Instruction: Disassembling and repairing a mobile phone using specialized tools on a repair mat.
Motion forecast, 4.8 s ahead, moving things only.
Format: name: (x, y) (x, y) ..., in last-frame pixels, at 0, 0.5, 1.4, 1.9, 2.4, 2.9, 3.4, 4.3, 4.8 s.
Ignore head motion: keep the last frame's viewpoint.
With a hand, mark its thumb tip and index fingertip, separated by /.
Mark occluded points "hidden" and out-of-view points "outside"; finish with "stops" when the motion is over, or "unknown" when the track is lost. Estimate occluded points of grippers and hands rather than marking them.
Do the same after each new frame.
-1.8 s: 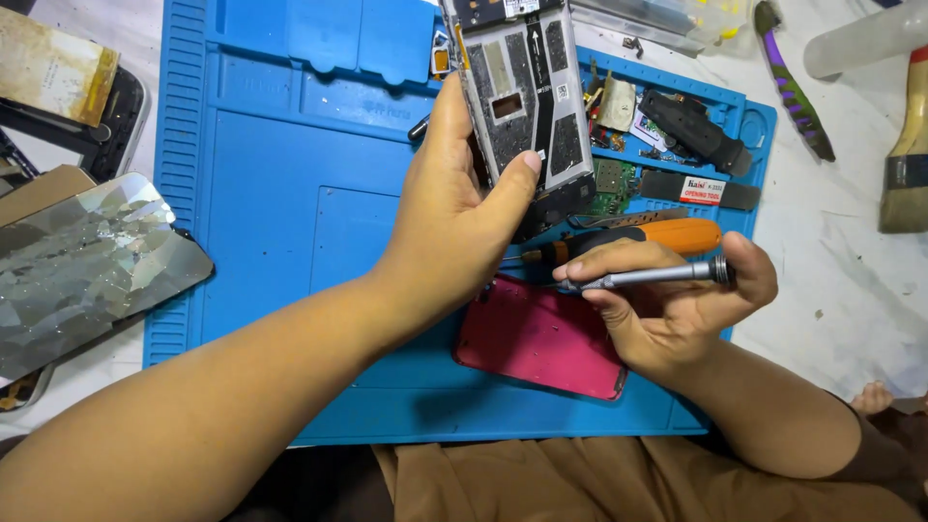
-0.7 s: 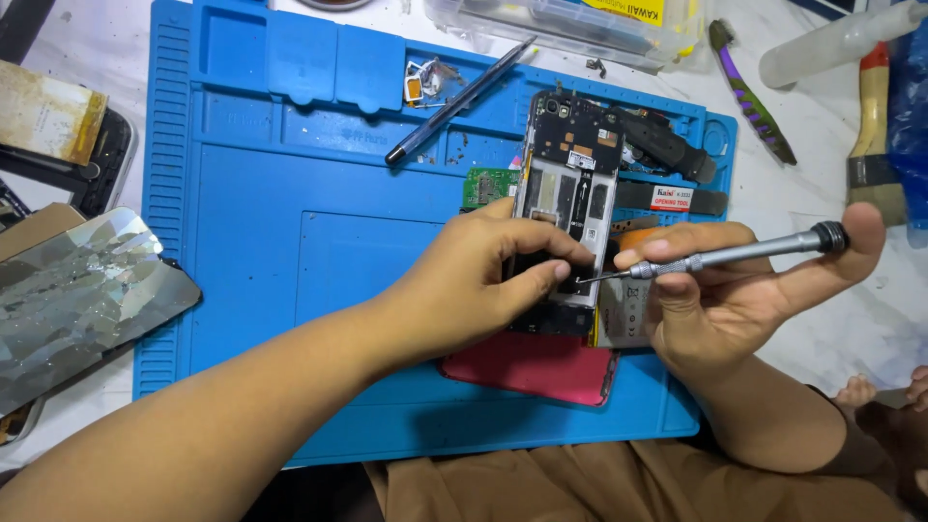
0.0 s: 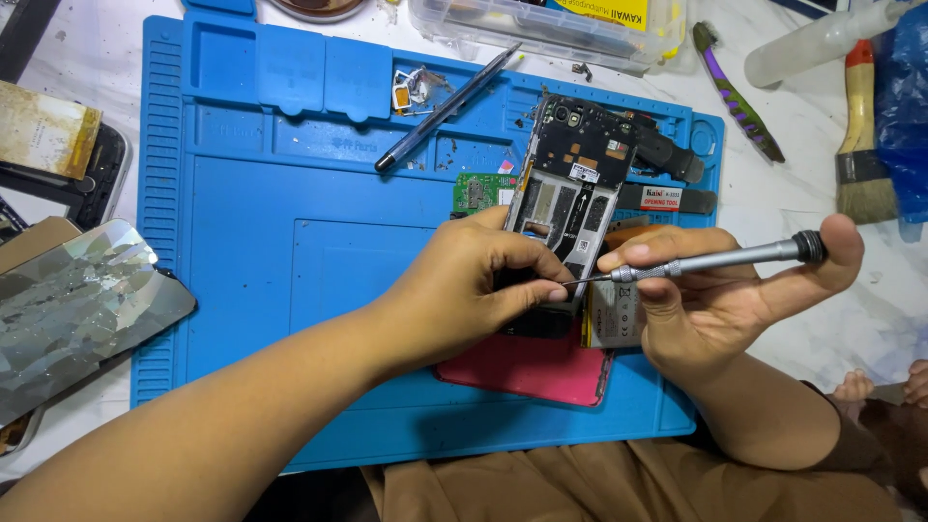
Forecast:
opened black smartphone: (568, 215) (569, 214) (558, 201) (547, 170) (546, 168) (553, 164) (550, 108) (591, 135) (596, 137)
silver precision screwdriver: (699, 262) (695, 313) (706, 323) (687, 315) (676, 320) (666, 311) (612, 269) (585, 258) (585, 257)
left hand: (562, 297)/(569, 288) (557, 298)/(561, 291) (529, 306)/(583, 175) (526, 279)/(582, 160) (526, 279)/(582, 160) (515, 291)/(591, 180) (497, 260)/(569, 143) (502, 248)/(597, 179) (507, 250)/(601, 185)
right hand: (659, 276)/(831, 239) (630, 307)/(627, 284) (638, 314)/(636, 292) (634, 308)/(624, 286) (631, 310)/(614, 297) (592, 309)/(748, 325) (610, 298)/(664, 317) (587, 275)/(617, 289) (592, 270)/(602, 259)

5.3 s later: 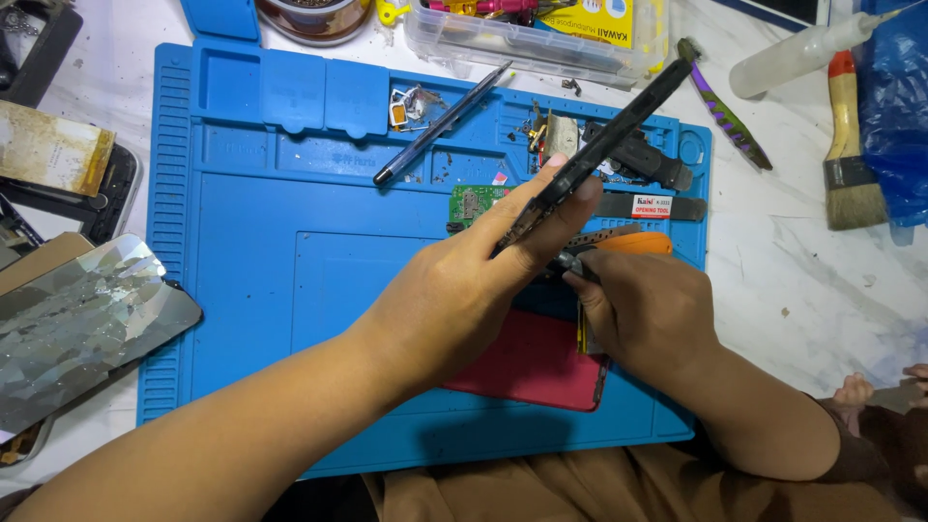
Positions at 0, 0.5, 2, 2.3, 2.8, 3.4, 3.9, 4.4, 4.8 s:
opened black smartphone: (587, 160) (584, 160) (485, 133) (500, 133) (508, 145) stops
silver precision screwdriver: (579, 267) (570, 268) (604, 291) stops
left hand: (500, 259)/(591, 199) (504, 263)/(586, 199) (511, 247)/(545, 216) (540, 253)/(561, 225) (537, 261)/(560, 253) (547, 262)/(561, 235) (553, 262)/(558, 243) (539, 257)/(545, 255) (543, 256)/(545, 252)
right hand: (575, 278)/(588, 263) (575, 279)/(580, 274) (601, 302)/(591, 276) (607, 294)/(600, 264) (598, 295)/(590, 263) stops

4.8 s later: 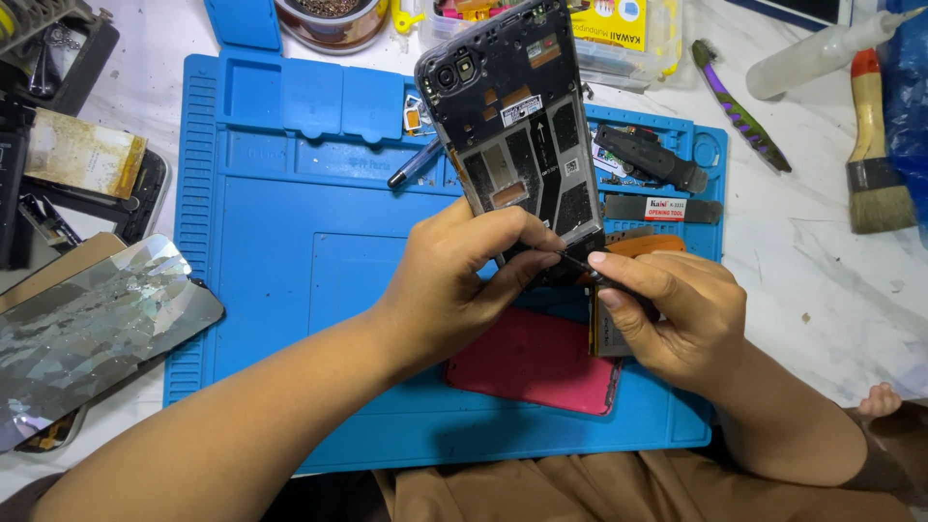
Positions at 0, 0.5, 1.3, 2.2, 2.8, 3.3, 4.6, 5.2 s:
opened black smartphone: (513, 145) (514, 146) (531, 158) (504, 161) (511, 158) (515, 161) (527, 159) (534, 166)
silver precision screwdriver: (615, 286) (610, 285) (601, 287) (579, 293) (568, 300) (560, 303) (567, 304) (560, 309)
left hand: (550, 255)/(551, 251) (546, 256)/(553, 250) (551, 258)/(569, 232) (507, 217)/(464, 90) (508, 223)/(503, 132) (521, 231)/(513, 141) (514, 260)/(516, 149) (516, 267)/(520, 159)
right hand: (609, 288)/(601, 261) (603, 287)/(596, 258) (597, 285)/(586, 261) (602, 300)/(572, 284) (585, 311)/(558, 290) (570, 311)/(549, 296) (580, 310)/(546, 303) (574, 324)/(562, 306)

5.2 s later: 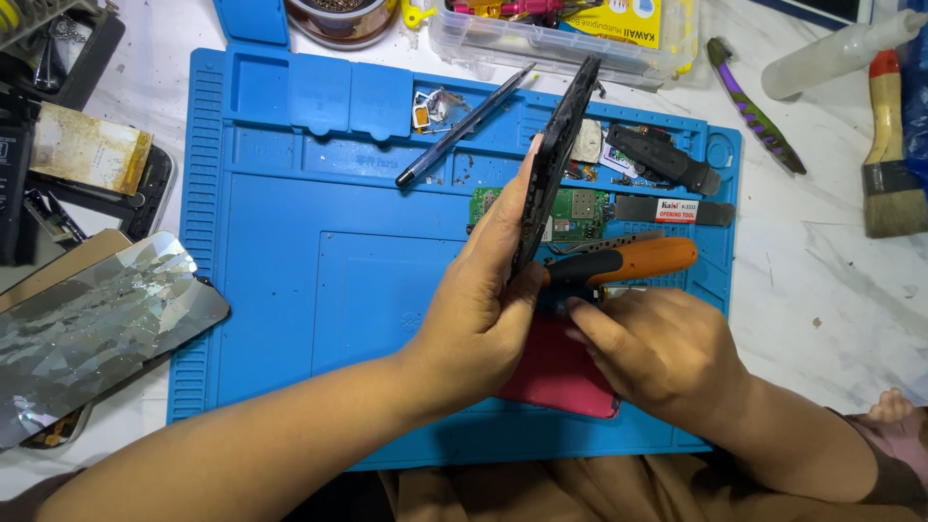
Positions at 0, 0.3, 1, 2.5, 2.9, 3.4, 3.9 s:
opened black smartphone: (552, 167) (557, 172) (536, 164) (532, 142) (580, 182) (480, 177) (473, 183)
silver precision screwdriver: (574, 312) (582, 315) (574, 312) (576, 310) (609, 304) (604, 289) (607, 288)
left hand: (531, 270)/(539, 159) (534, 271)/(543, 161) (538, 267)/(523, 153) (478, 187)/(464, 149) (564, 275)/(553, 231) (547, 222)/(551, 205) (545, 232)/(536, 263)
right hand: (588, 328)/(577, 309) (584, 338)/(586, 306) (577, 325)/(578, 308) (591, 319)/(593, 303) (626, 315)/(633, 307) (616, 296)/(616, 293) (618, 296)/(618, 293)

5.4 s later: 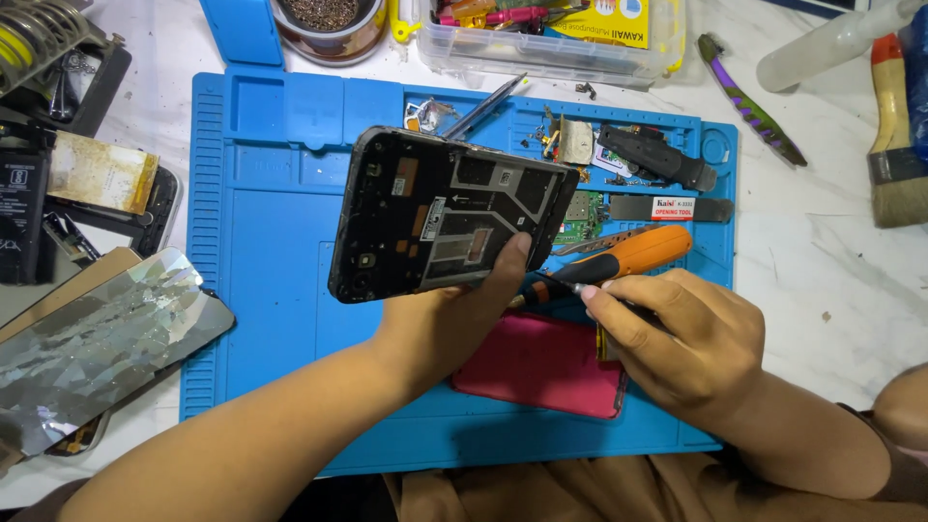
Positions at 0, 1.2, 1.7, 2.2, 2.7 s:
opened black smartphone: (452, 213) (510, 291) (507, 295) (526, 311) (526, 314)
left hand: (530, 255)/(519, 206) (541, 269)/(528, 286) (537, 267)/(518, 291) (545, 283)/(521, 290) (553, 283)/(513, 297)
right hand: (604, 298)/(588, 295) (582, 307)/(589, 303) stops

